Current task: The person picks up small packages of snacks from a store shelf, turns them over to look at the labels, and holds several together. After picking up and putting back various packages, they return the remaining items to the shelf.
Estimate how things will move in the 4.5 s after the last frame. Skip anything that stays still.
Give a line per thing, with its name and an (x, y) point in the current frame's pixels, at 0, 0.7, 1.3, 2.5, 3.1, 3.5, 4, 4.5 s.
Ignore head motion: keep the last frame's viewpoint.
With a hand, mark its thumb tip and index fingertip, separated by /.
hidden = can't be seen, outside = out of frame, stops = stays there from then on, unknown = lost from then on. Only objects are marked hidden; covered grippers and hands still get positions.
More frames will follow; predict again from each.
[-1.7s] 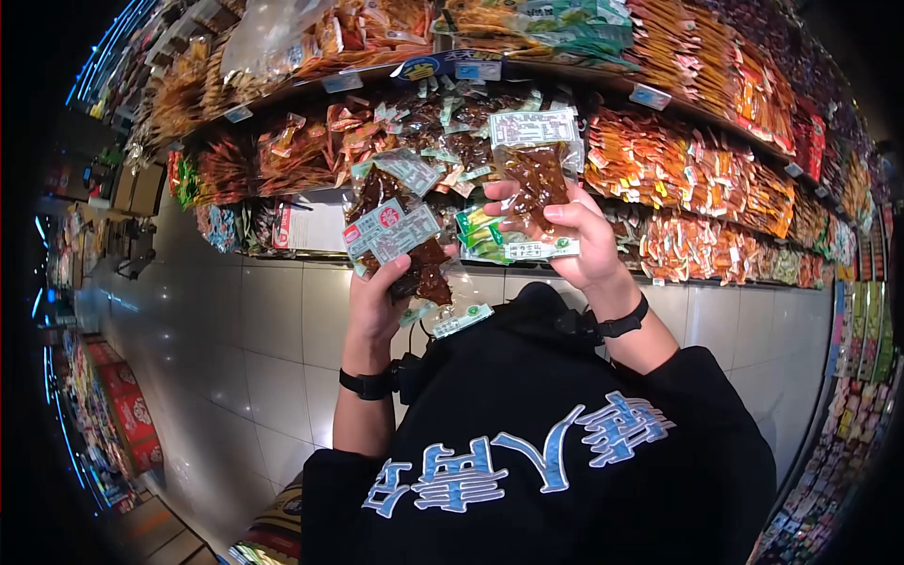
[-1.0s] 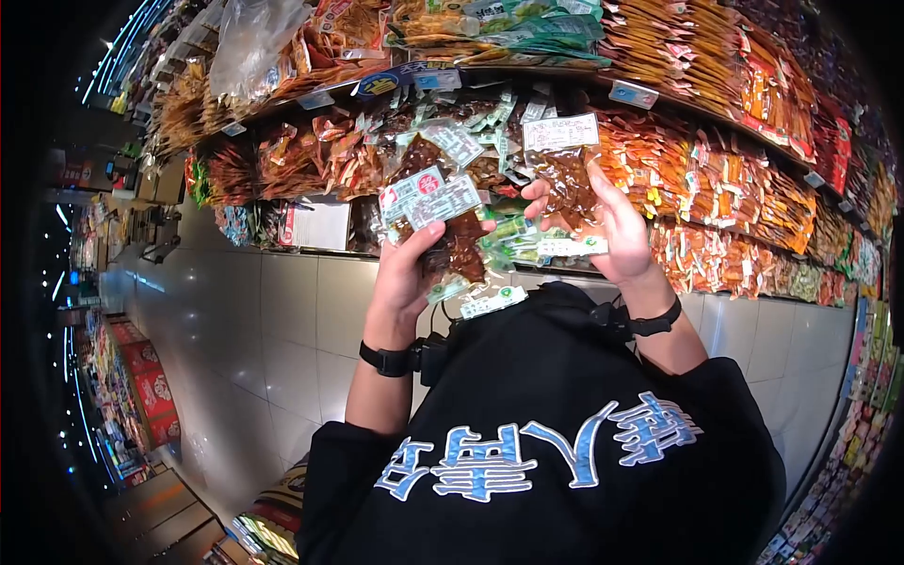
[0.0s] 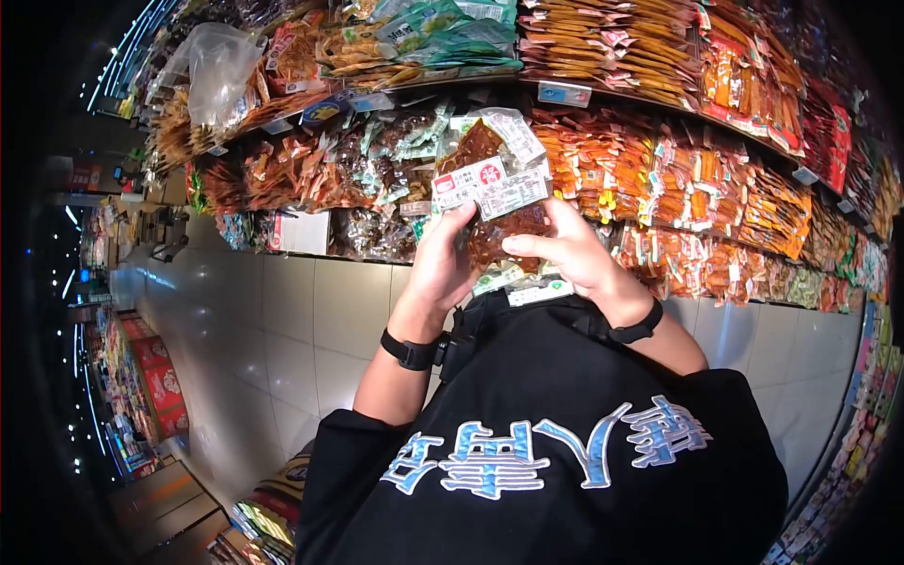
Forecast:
clear packets of brown snack: (520, 226) (477, 185) (507, 181) (545, 168) (544, 170) (560, 161) (579, 147) (552, 157)
clear brown snack packet: (492, 205) (454, 161) (433, 149) (466, 158) (490, 174) (490, 185) (488, 176) (516, 214)
left hand: (467, 201)/(491, 183) (456, 185)/(477, 161) (413, 174)/(449, 151) (465, 192)/(453, 155) (518, 227)/(477, 154) (545, 242)/(473, 148) (482, 197)/(471, 152) (514, 222)/(511, 180)
right hand: (509, 243)/(500, 203) (480, 221)/(484, 162) (505, 217)/(507, 156) (538, 156)/(531, 144) (554, 168)/(521, 147) (544, 167)/(553, 122) (556, 153)/(570, 115) (551, 155)/(540, 129)

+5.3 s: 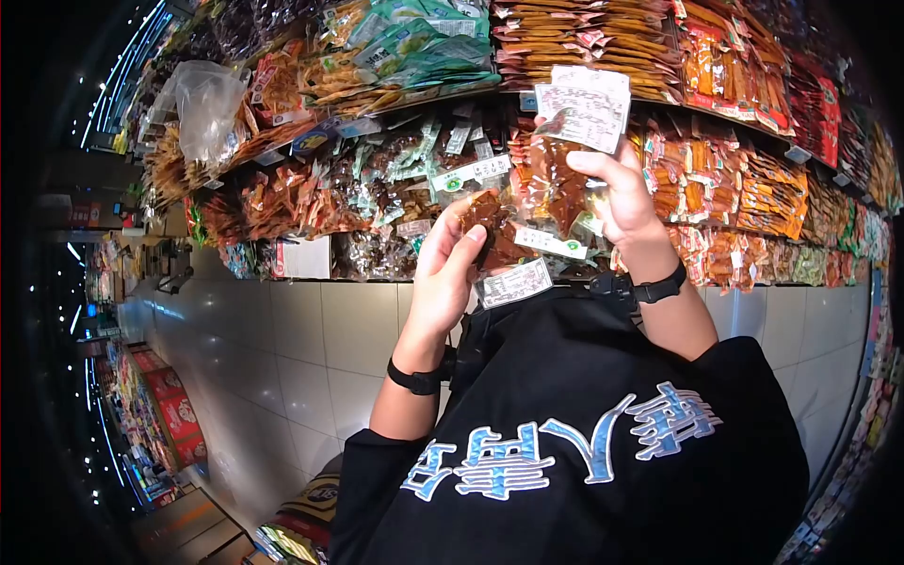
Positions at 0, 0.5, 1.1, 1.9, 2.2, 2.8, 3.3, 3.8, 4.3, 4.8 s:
clear packets of brown snack: (568, 167) (594, 163) (531, 196) (561, 190) (546, 191) (418, 210) (325, 203) (308, 190) (294, 165) (348, 19)
clear brown snack packet: (492, 230) (490, 232) (479, 268) (419, 220) (433, 231) (393, 227) (302, 214) (302, 193) (294, 165) (348, 19)
left hand: (477, 225)/(485, 192) (491, 253)/(486, 223) (466, 267)/(478, 228) (407, 232)/(429, 204) (417, 241)/(430, 207) (383, 229)/(387, 209) (289, 222)/(302, 212) (287, 201)/(301, 202) (270, 215)/(292, 186) (280, 233)/(292, 217)
right hand: (577, 159)/(558, 115) (600, 170)/(567, 118) (534, 223)/(507, 164) (561, 187)/(528, 143) (544, 194)/(515, 153) (403, 212)/(401, 187) (308, 208)/(315, 204) (276, 212)/(294, 195) (270, 198)/(286, 146) (332, 42)/(335, 1)

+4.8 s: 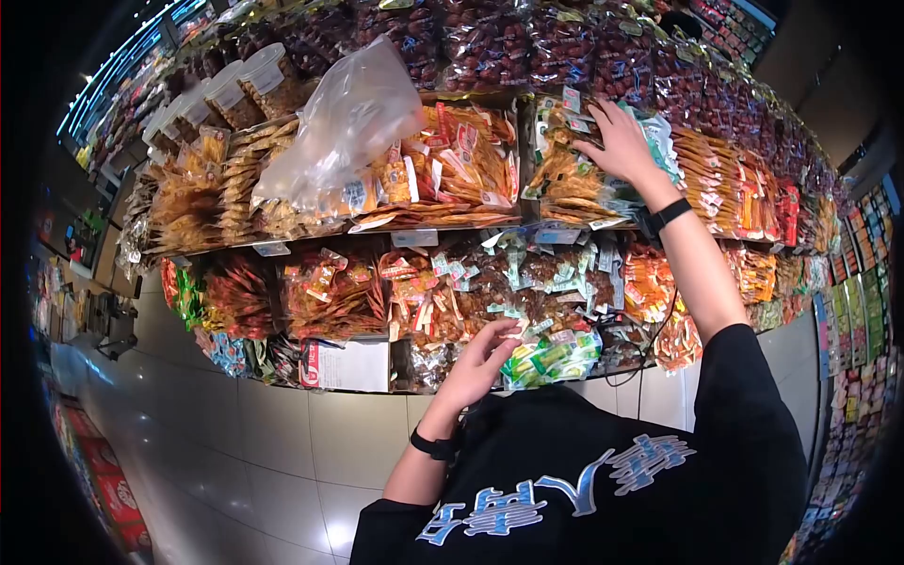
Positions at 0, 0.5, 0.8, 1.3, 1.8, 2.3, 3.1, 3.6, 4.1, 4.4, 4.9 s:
left hand: (511, 343)/(516, 324) (509, 346)/(514, 332) (516, 347)/(522, 338) (565, 349)/(569, 346) (618, 430)/(612, 425) (648, 466)/(641, 463) (632, 511)/(626, 508) (625, 510)/(620, 507) (582, 496)/(579, 492) (546, 483)/(545, 479) (547, 475)/(547, 471)
right hand: (581, 144)/(593, 105) (594, 153)/(608, 110) (702, 202)/(707, 185) (705, 328)/(700, 328) (648, 373)/(647, 367) (658, 378)/(656, 372) (642, 363)/(639, 359) (640, 355)/(640, 347) (611, 335)/(612, 331) stops

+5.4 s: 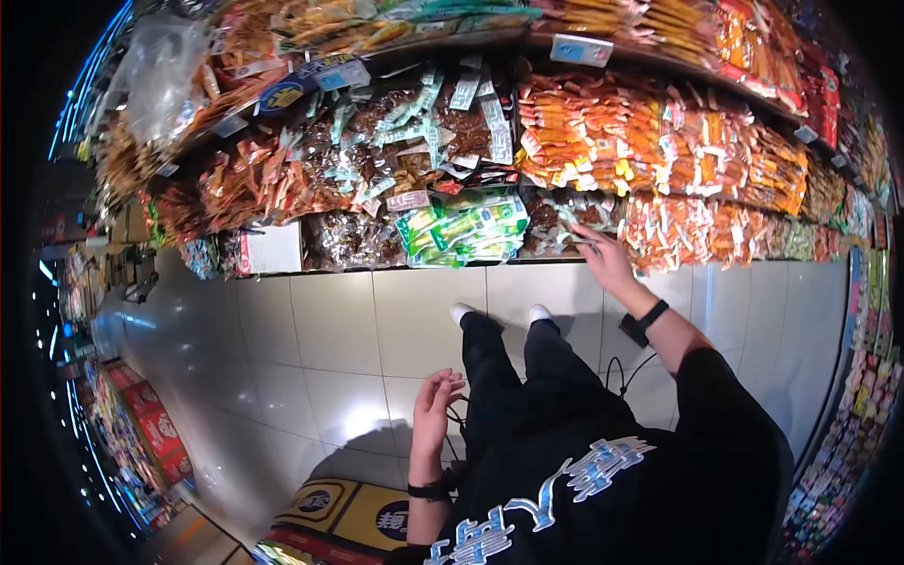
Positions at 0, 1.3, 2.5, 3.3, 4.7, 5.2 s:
bunch of brown snack packets with pale green labels: (582, 229) (397, 466) (299, 503) (318, 486) (402, 228) (322, 203)
brown snack packet with pale green label: hidden hidden hidden hidden (322, 193) (277, 181)
left hand: (445, 380)/(452, 372) (384, 476)/(388, 444) (276, 499)/(279, 481) (290, 486)/(284, 461) (367, 209)/(359, 175) (264, 199)/(277, 169)
right hand: (583, 248)/(577, 226) (407, 448)/(393, 428) (342, 518)/(339, 509) (365, 494)/(361, 483) (439, 219)/(426, 145) (315, 226)/(316, 194)

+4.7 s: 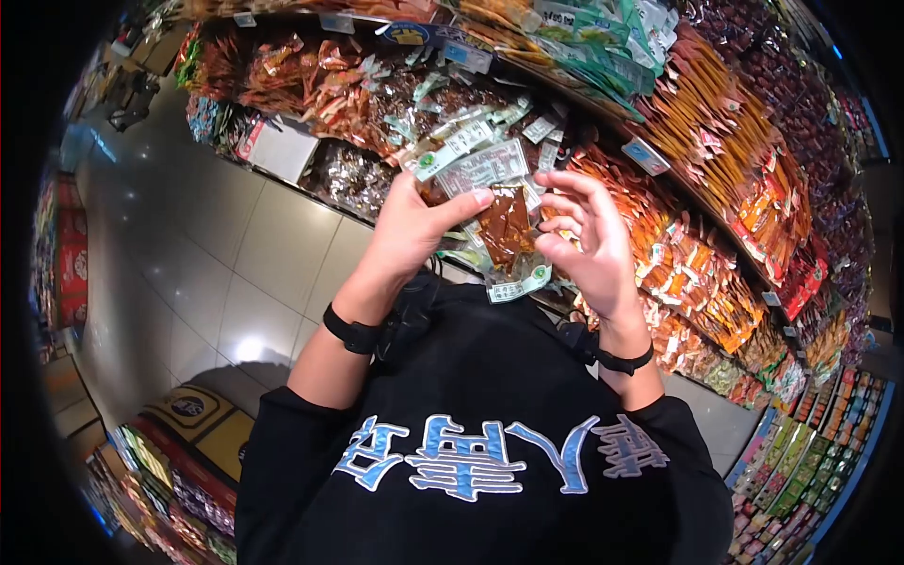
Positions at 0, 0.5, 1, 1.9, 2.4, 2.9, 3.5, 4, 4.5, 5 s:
bunch of brown snack packets with pale green labels: (501, 222) (440, 162) (380, 190) (429, 121) (456, 99) (464, 87) (441, 72) (418, 81) (478, 109) (422, 122)
brown snack packet with pale green label: (455, 158) (402, 115) (349, 119) (341, 115) (343, 114) (353, 100) (335, 111) (337, 125) (330, 126) (340, 177)
left hand: (489, 195)/(488, 165) (382, 121)/(405, 104) (346, 93)/(368, 101) (341, 106)/(369, 90) (339, 90)/(374, 94) (348, 77)/(374, 62) (329, 91)/(367, 69) (344, 115)/(374, 89) (327, 117)/(355, 99) (337, 158)/(371, 157)
right hand: (537, 234)/(551, 181) (425, 176)/(434, 150) (367, 214)/(373, 182) (437, 123)/(444, 101) (453, 108)/(461, 79) (461, 112)/(478, 86) (439, 99)/(456, 71) (418, 88)/(440, 64) (482, 107)/(488, 79) (397, 143)/(416, 102)

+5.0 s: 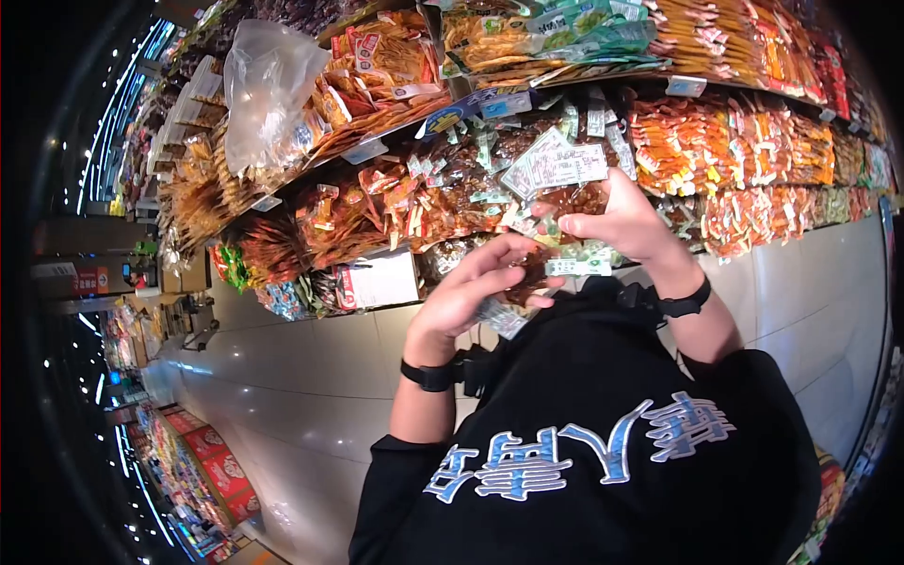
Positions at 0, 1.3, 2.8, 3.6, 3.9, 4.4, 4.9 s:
bunch of brown snack packets with pale green labels: (568, 195) (813, 406) (747, 261) outside outside outside outside
brown snack packet with pale green label: (531, 280) (756, 280) (733, 281) outside outside hidden hidden
left hand: (519, 267)/(541, 247) (755, 266)/(756, 251) (721, 274)/(722, 260) (554, 225)/(560, 214) (502, 227)/(508, 216) (507, 217)/(514, 209) (556, 209)/(566, 206)
right hand: (566, 225)/(543, 180) (813, 437)/(811, 426) (760, 282)/(751, 245) (600, 1)/outside outside outside (740, 206)/(734, 199)

